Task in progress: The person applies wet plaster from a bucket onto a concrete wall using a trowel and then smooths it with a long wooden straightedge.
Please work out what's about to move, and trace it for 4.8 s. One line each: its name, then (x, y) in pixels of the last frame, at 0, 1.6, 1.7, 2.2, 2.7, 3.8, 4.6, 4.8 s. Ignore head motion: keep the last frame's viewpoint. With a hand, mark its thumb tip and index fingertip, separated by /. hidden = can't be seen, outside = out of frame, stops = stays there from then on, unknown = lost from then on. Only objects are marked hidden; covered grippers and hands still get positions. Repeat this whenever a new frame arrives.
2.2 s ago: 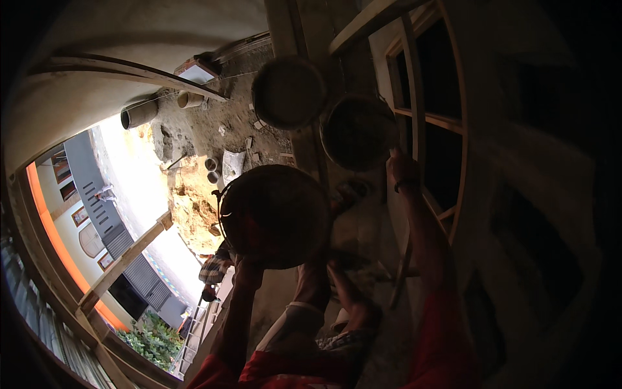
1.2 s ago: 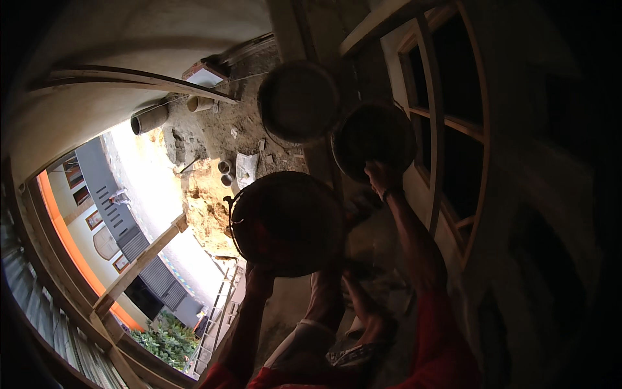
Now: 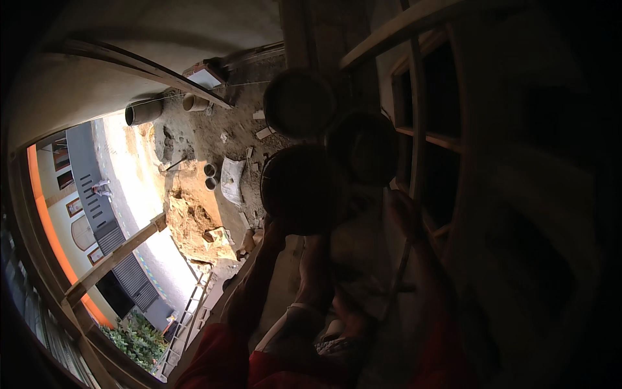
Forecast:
gray plaster bucket with handle: (302, 190) (433, 320) (434, 333) (434, 379) outside outside stops
left hand: (285, 225)/(285, 214) (387, 324)/(391, 319) (386, 335)/(393, 332) (417, 384)/(427, 370) outside outside outside outside
right hand: (391, 199)/(388, 196) outside outside outside outside outside outside outside

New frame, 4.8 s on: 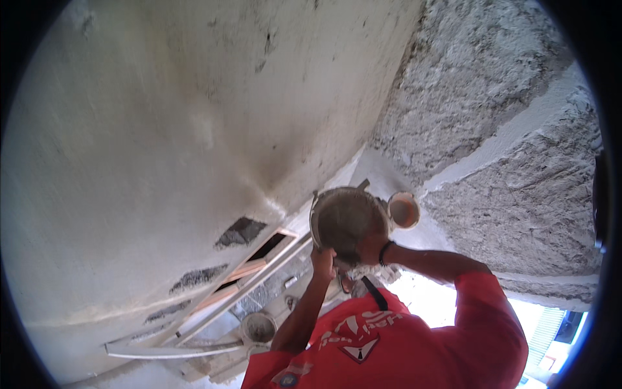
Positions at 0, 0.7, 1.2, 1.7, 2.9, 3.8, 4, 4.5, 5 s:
gray plaster bucket with handle: (349, 225) (349, 221) (349, 218) (353, 216) (351, 210) (351, 215) (361, 210) stops
trowel with wooden handle: (357, 222) (357, 225) (361, 211) (365, 197) (346, 228) (363, 211) (373, 197) (377, 207) (362, 229)
left hand: (333, 252)/(329, 240) (332, 244)/(327, 236) (333, 242)/(329, 234) (333, 240)/(330, 232) (333, 236)/(327, 224) (330, 236)/(326, 222) (339, 231)/(335, 216) stops
right hand: (363, 257)/(366, 253) (363, 249)/(363, 246) (369, 240)/(369, 237) (378, 211)/(378, 208) (369, 241)/(363, 237) (373, 221)/(368, 216) (388, 221)/(388, 218) (389, 219)/(385, 213) (376, 239)/(376, 237)

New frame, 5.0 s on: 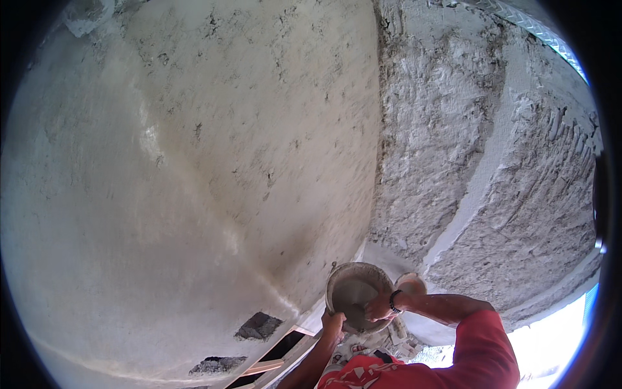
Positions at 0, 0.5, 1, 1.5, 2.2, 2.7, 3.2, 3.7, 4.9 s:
gray plaster bucket with handle: (360, 298) (364, 289) (363, 285) (364, 287) (372, 279) (375, 274) (386, 258) (380, 253) (387, 240)
trowel with wooden handle: (362, 311) (377, 278) (374, 268) (379, 273) (385, 278) (393, 248) (399, 269) (402, 236) (403, 245)
left hand: (343, 317)/(337, 305) (345, 308)/(341, 297) (343, 305)/(337, 294) (345, 307)/(339, 296) (358, 299)/(351, 288) (358, 294)/(353, 282) (368, 279)/(362, 267) (364, 278)/(354, 265) (373, 261)/(365, 248)
right hand: (375, 317)/(375, 315) (394, 297)/(393, 294) (384, 274)/(382, 271) (384, 297)/(385, 296) (393, 291)/(393, 288) (413, 250)/(410, 246) (417, 272)/(414, 264) (433, 230)/(424, 216) (418, 247)/(410, 241)

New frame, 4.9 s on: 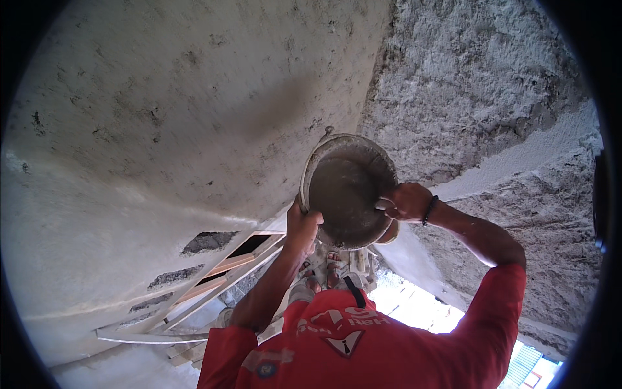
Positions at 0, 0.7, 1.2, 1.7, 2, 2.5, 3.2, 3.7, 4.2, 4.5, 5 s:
gray plaster bucket with handle: (349, 192) (330, 209) (333, 206) (338, 192) (328, 198) (319, 210) (347, 186) (336, 196) (337, 193) (350, 182) (349, 180)
trowel with wooden handle: (371, 201) (354, 179) (361, 165) (349, 203) (348, 193) (353, 97) (354, 198) (363, 166) (376, 153) (371, 187) (369, 180)
left hand: (320, 217)/(317, 193) (309, 237)/(304, 221) (312, 229)/(307, 213) (315, 216)/(312, 199) (307, 226)/(302, 212) (303, 234)/(299, 223) (323, 210)/(319, 192) (316, 220)/(310, 206) (320, 216)/(316, 198) (327, 204)/(324, 186) (321, 205)/(318, 183)
right hand: (389, 212)/(383, 198) (394, 157)/(388, 149) (398, 162)/(390, 156) (380, 210)/(371, 198) (391, 193)/(382, 179) (393, 106)/(388, 98) (382, 206)/(374, 194) (396, 143)/(395, 140) (415, 154)/(411, 147) (390, 192)/(383, 185) (411, 185)/(405, 168)

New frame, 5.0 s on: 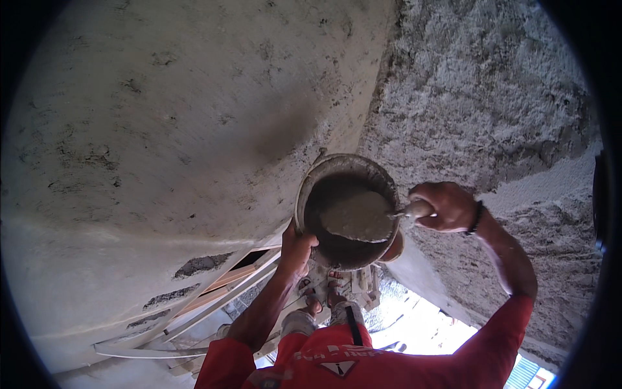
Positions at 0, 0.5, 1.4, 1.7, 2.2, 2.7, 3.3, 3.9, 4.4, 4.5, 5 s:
gray plaster bucket with handle: (347, 211) (341, 222) (362, 215) (341, 219) (319, 231) (347, 217) (346, 213) (338, 225) (360, 204) (359, 202) (346, 197)
trowel with wooden handle: (369, 215) (394, 42) (371, 230) (362, 222) (358, 127) (367, 202) (361, 216) (407, 114) (385, 198) (382, 207) (390, 184)
left hand: (314, 241)/(311, 214) (312, 251)/(307, 231) (330, 241)/(328, 219) (314, 245)/(310, 226) (303, 253)/(299, 239) (326, 237)/(323, 219) (321, 233)/(318, 215) (313, 247)/(309, 229) (329, 225)/(330, 204) (329, 222)/(330, 201) (316, 222)/(316, 201)
right hand: (419, 220)/(412, 201) (446, 50)/(441, 45) (404, 239)/(394, 225) (406, 224)/(399, 208) (400, 138)/(396, 125) (385, 216)/(382, 211) (398, 226)/(392, 210) (440, 127)/(437, 116) (397, 216)/(396, 211) (395, 224)/(395, 218) (445, 189)/(444, 176)

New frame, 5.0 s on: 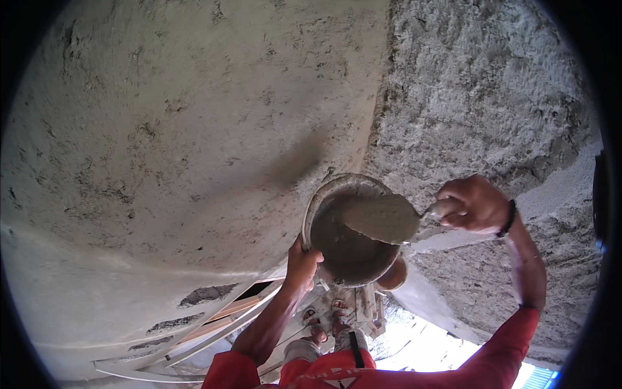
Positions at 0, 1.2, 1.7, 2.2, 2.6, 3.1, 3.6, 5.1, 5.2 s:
gray plaster bucket with handle: (351, 230) (376, 236) (360, 225) (345, 227) (363, 227) (360, 233) (336, 236) stops
trowel with wooden handle: (392, 217) (385, 251) (410, 229) (439, 21) (395, 206) (369, 248) (379, 176) (357, 251) (359, 258)
left hand: (322, 254)/(322, 234) (343, 253)/(342, 225) (325, 256)/(322, 229) (313, 256)/(308, 231) (328, 253)/(327, 223) (318, 261)/(317, 228) (296, 271)/(293, 239) (286, 272)/(276, 238) (289, 270)/(280, 245)
right hand: (443, 219)/(442, 207) (409, 260)/(406, 246) (476, 223)/(474, 201) (505, 53)/(494, 44) (428, 220)/(422, 213) (419, 258)/(411, 239) (450, 111)/(440, 106) (399, 260)/(394, 236) (405, 264)/(401, 242)

